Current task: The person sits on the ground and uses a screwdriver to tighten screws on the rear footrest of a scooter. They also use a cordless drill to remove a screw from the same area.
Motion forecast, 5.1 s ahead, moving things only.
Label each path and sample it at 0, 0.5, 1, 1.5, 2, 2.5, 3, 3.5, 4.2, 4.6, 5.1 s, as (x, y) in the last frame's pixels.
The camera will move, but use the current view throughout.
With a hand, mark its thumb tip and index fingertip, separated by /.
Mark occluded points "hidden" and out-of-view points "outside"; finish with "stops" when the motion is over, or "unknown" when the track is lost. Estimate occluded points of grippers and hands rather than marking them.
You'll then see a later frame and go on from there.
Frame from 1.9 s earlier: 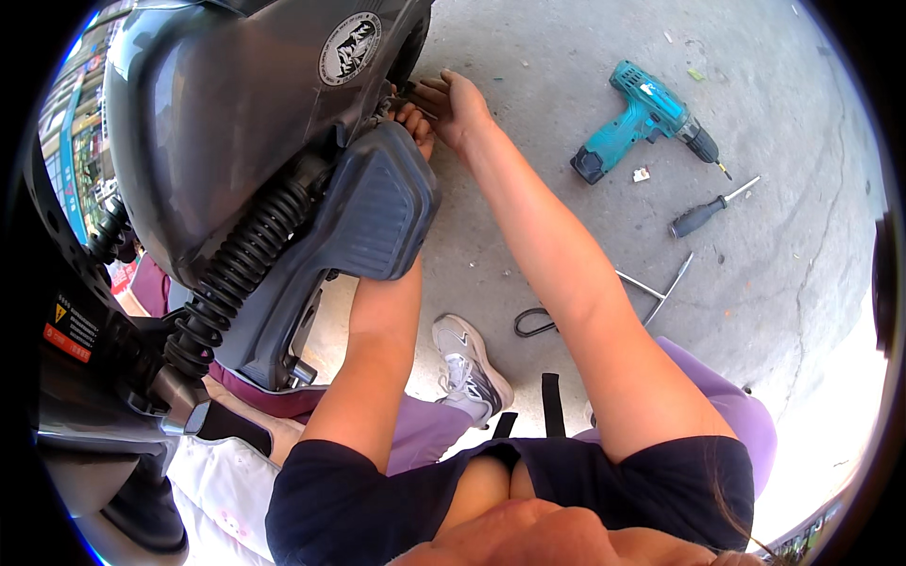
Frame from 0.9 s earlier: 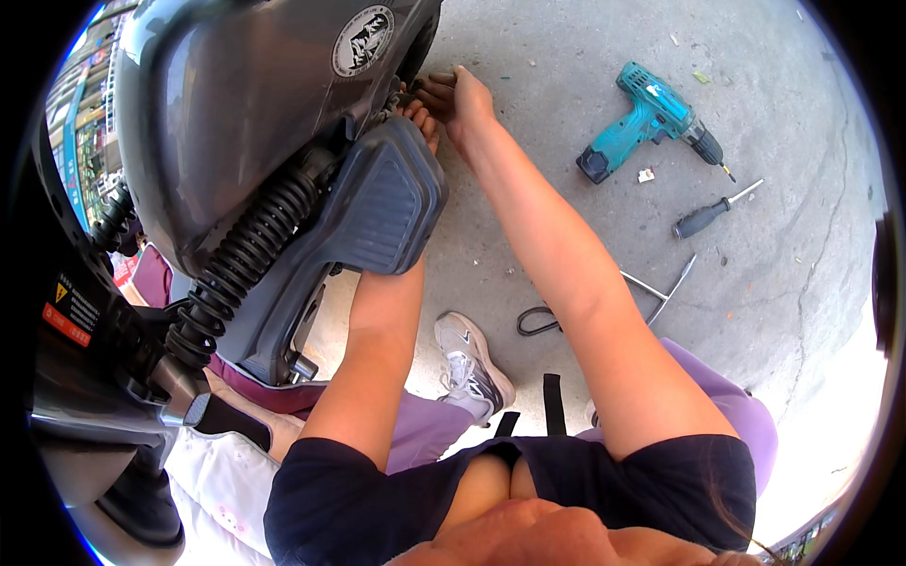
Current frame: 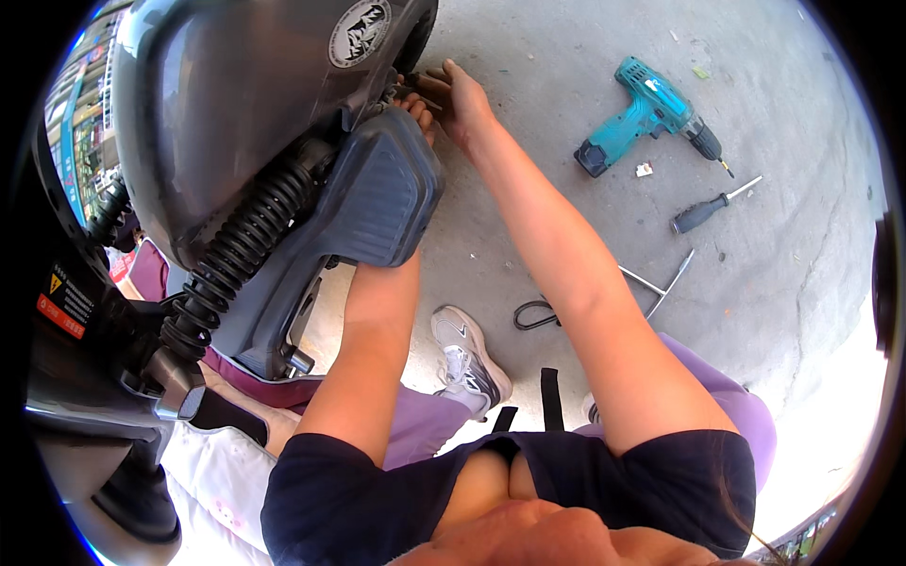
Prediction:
left hand: (422, 105)/(429, 94) (404, 97)/(409, 86) (402, 94)/(408, 83) (393, 102)/(401, 89) (397, 92)/(408, 79) (394, 99)/(406, 85) (391, 107)/(405, 92) (396, 217)/(414, 206) (280, 501)/(276, 488) (226, 495)/(220, 489) (212, 453)/(204, 444)
right hand: (458, 69)/(434, 72) (456, 73)/(430, 81) (461, 66)/(442, 74) (419, 68)/(407, 77) (449, 72)/(429, 80) (414, 75)/(401, 85) (408, 70)/(408, 90) (408, 63)/(387, 73) (418, 67)/(402, 76) stops

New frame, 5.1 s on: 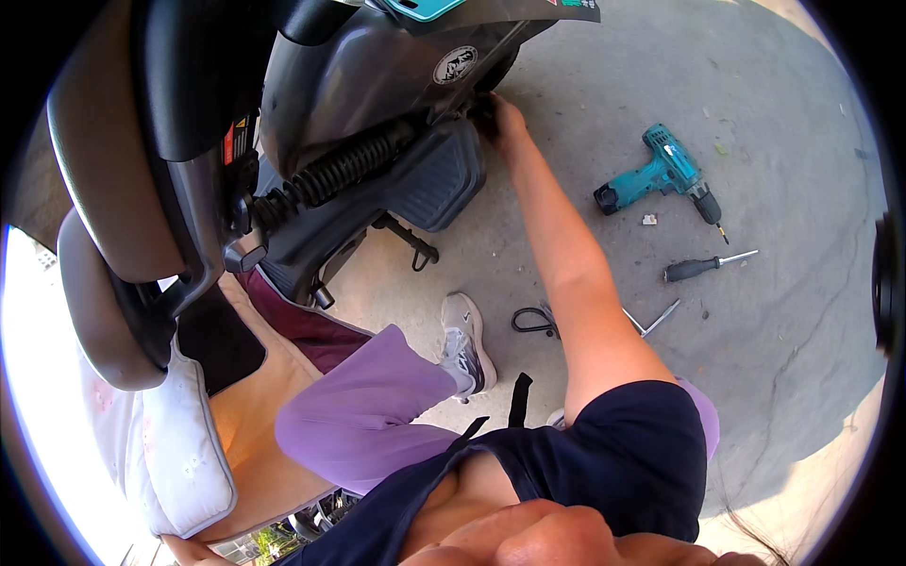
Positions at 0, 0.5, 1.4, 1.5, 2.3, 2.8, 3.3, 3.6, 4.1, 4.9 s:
dark-handled screwdriver: (708, 265) (708, 265) (708, 265) (708, 265) (708, 265) (708, 265) (708, 265) (708, 268) (598, 283) (625, 316)
small metal screw: hidden hidden hidden hidden hidden hidden hidden hidden (585, 191) (596, 251)
left hand: (205, 359)/(199, 350) (281, 259)/(277, 245) (292, 247)/(290, 236) (296, 244)/(294, 233) (417, 270)/(419, 261) (538, 272)/(528, 262) (537, 259)/(539, 252) (553, 232)/(559, 232) (571, 193)/(584, 194) (591, 245)/(599, 245)
right hand: (490, 93)/(475, 96) (495, 95)/(476, 96) (510, 102)/(494, 102) (518, 103)/(509, 105) (306, 454)/(300, 436) (556, 295)/(565, 289) (696, 284)/(704, 268) (706, 246)/(717, 251) (624, 302)/(628, 262) (651, 320)/(645, 318)

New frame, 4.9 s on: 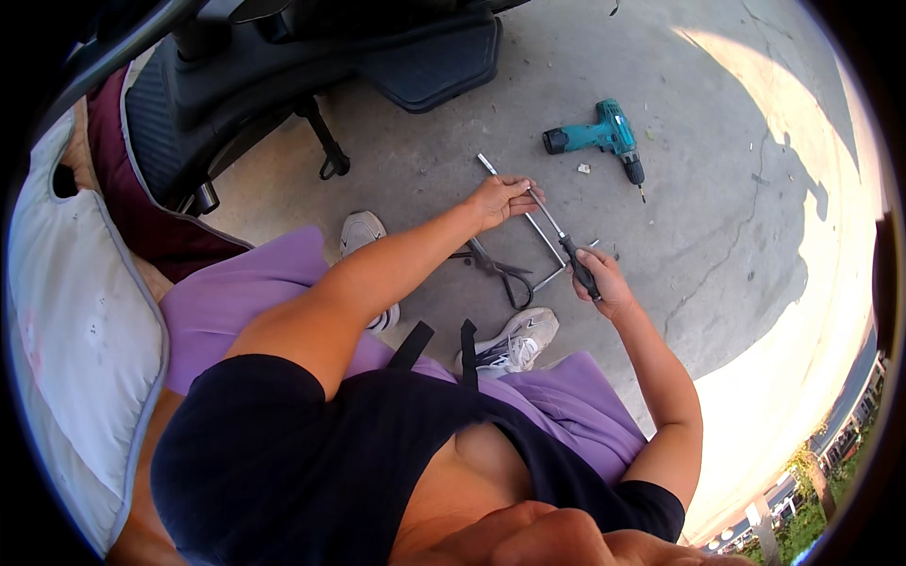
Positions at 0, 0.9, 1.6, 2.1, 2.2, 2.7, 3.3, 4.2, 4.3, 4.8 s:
dark-handled screwdriver: (565, 242) (565, 174) (581, 143) (547, 102) (541, 99) (519, 83) (505, 83) (501, 82) (502, 83) (506, 101)
small metal screw: (528, 187) (526, 105) (575, 61) (526, 33) (520, 29) (480, 20) (466, 20) hidden hidden hidden
left hand: (525, 180)/(532, 182) (520, 99)/(533, 100) (531, 62)/(556, 63) (424, 72)/(459, 73) (421, 74)/(456, 74) (412, 89)/(442, 89) (418, 89)/(449, 93) (430, 79)/(460, 81) (441, 83)/(468, 90) (527, 28)/(511, 24)
right hand: (580, 254)/(570, 254) (578, 195)/(565, 189) (586, 159)/(566, 163) (555, 121)/(538, 128) (549, 115)/(533, 125) (525, 100)/(515, 113) (514, 100)/(506, 116) stops

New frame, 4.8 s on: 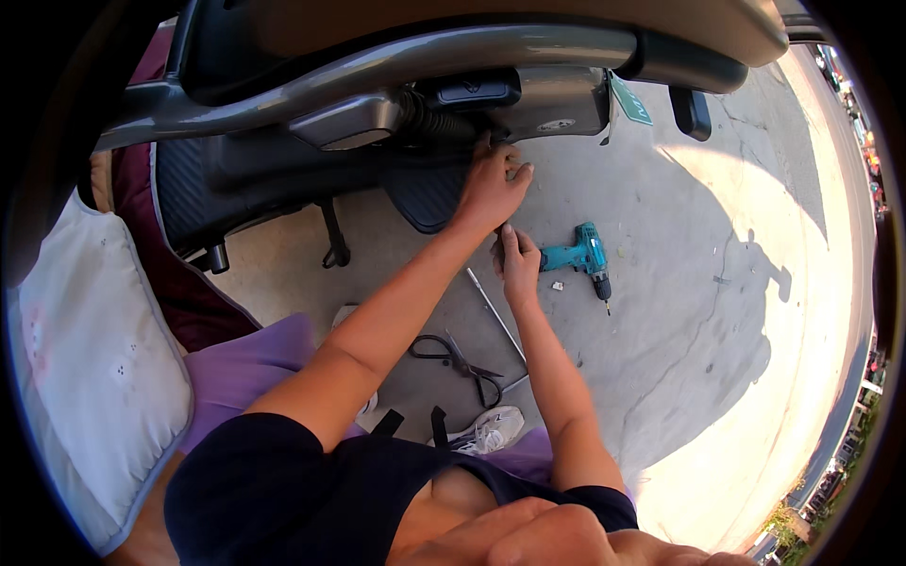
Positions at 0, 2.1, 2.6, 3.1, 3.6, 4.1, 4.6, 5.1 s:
dark-handled screwdriver: (503, 231) (498, 217) (502, 219) (494, 226) (503, 225) (493, 217) (483, 212) (480, 214)
left hand: (532, 169)/(519, 160) (555, 94)/(528, 39) (553, 88)/(531, 43) (557, 104)/(531, 53) (529, 103)/(527, 69) (500, 185)/(507, 156) (481, 168)/(471, 169) (476, 152)/(471, 162)
right hand: (509, 227)/(497, 234) (501, 227)/(498, 233) (507, 230)/(496, 240) (505, 230)/(483, 240) (506, 234)/(506, 240) (497, 229)/(493, 239) (492, 226)/(481, 233) (493, 222)/(469, 233)

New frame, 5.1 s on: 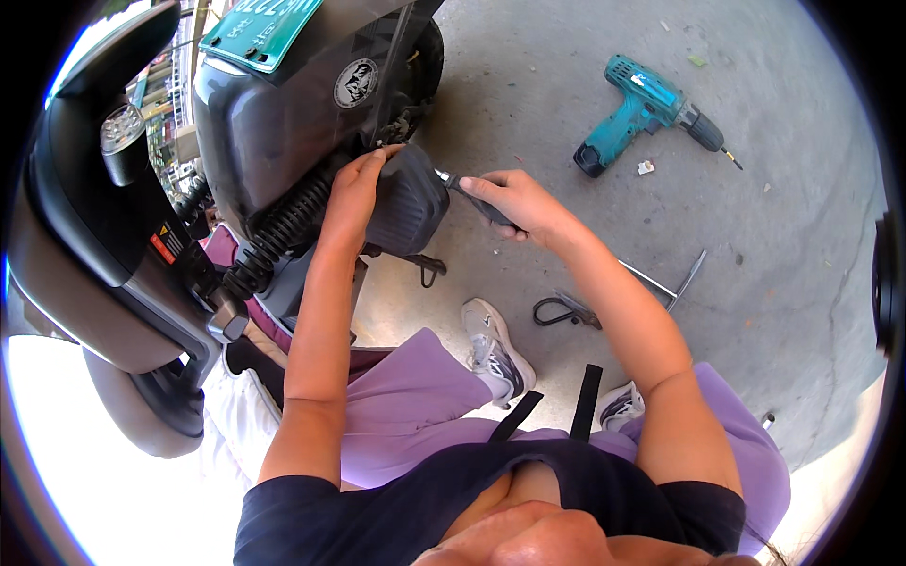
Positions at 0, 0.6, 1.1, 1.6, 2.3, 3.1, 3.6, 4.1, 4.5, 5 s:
dark-handled screwdriver: (454, 183) (466, 176) (475, 169) (469, 172) (461, 171) (459, 166) (455, 173) (461, 172) (471, 188) (479, 192)
left hand: (379, 152)/(402, 149) (377, 148)/(387, 139) (387, 152)/(380, 132) (387, 147)/(382, 125) (387, 152)/(380, 129) (370, 148)/(371, 134) (383, 160)/(380, 137) (383, 156)/(373, 127) (394, 162)/(380, 131) (391, 156)/(381, 126)
right hand: (467, 183)/(471, 202) (495, 202)/(494, 178) (507, 194)/(503, 171) (499, 196)/(497, 172) (493, 199)/(487, 170) (498, 194)/(481, 166) (491, 204)/(483, 174) (502, 175)/(486, 194) (480, 202)/(497, 200) (512, 184)/(500, 195)

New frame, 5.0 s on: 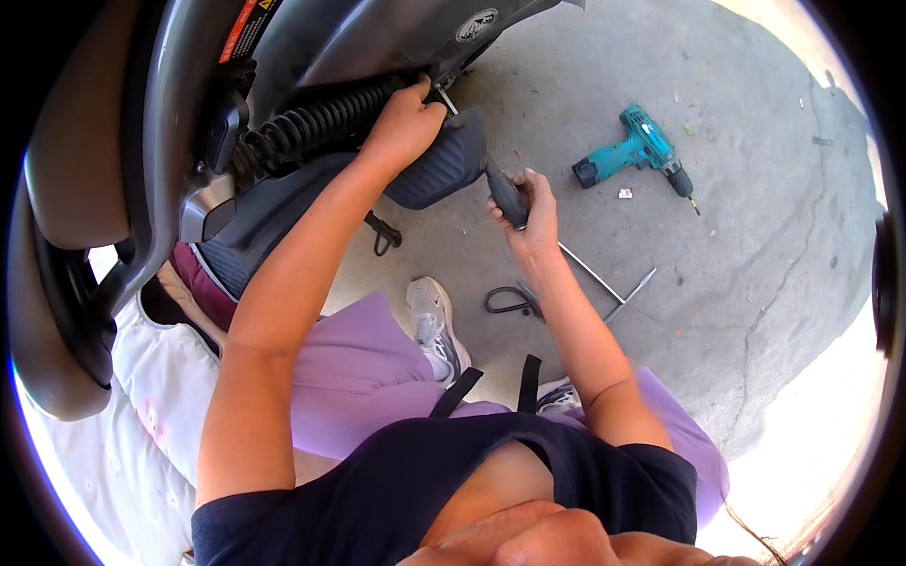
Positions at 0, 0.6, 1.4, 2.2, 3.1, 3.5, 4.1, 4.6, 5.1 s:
dark-handled screwdriver: (490, 168) (500, 160) (500, 151) (493, 147) (571, 207) (564, 204) (543, 198) (547, 172) (524, 151)
small metal screw: hidden hidden hidden hidden (536, 142) (531, 136) (520, 121) (507, 95) (478, 82)
left hand: (434, 103)/(422, 75) (446, 103)/(432, 77) (440, 96)/(434, 75) (464, 243)/(459, 228) (531, 140)/(537, 142) (527, 132)/(534, 136) (516, 123)/(527, 122) (480, 205)/(496, 169) (449, 166)/(442, 159)
right hand: (525, 170)/(509, 177) (535, 186)/(518, 185) (530, 196)/(528, 189) (511, 186)/(528, 173) (589, 240)/(587, 248) (580, 238)/(577, 246) (564, 231)/(544, 238) (565, 208)/(557, 199) (543, 186)/(541, 178)

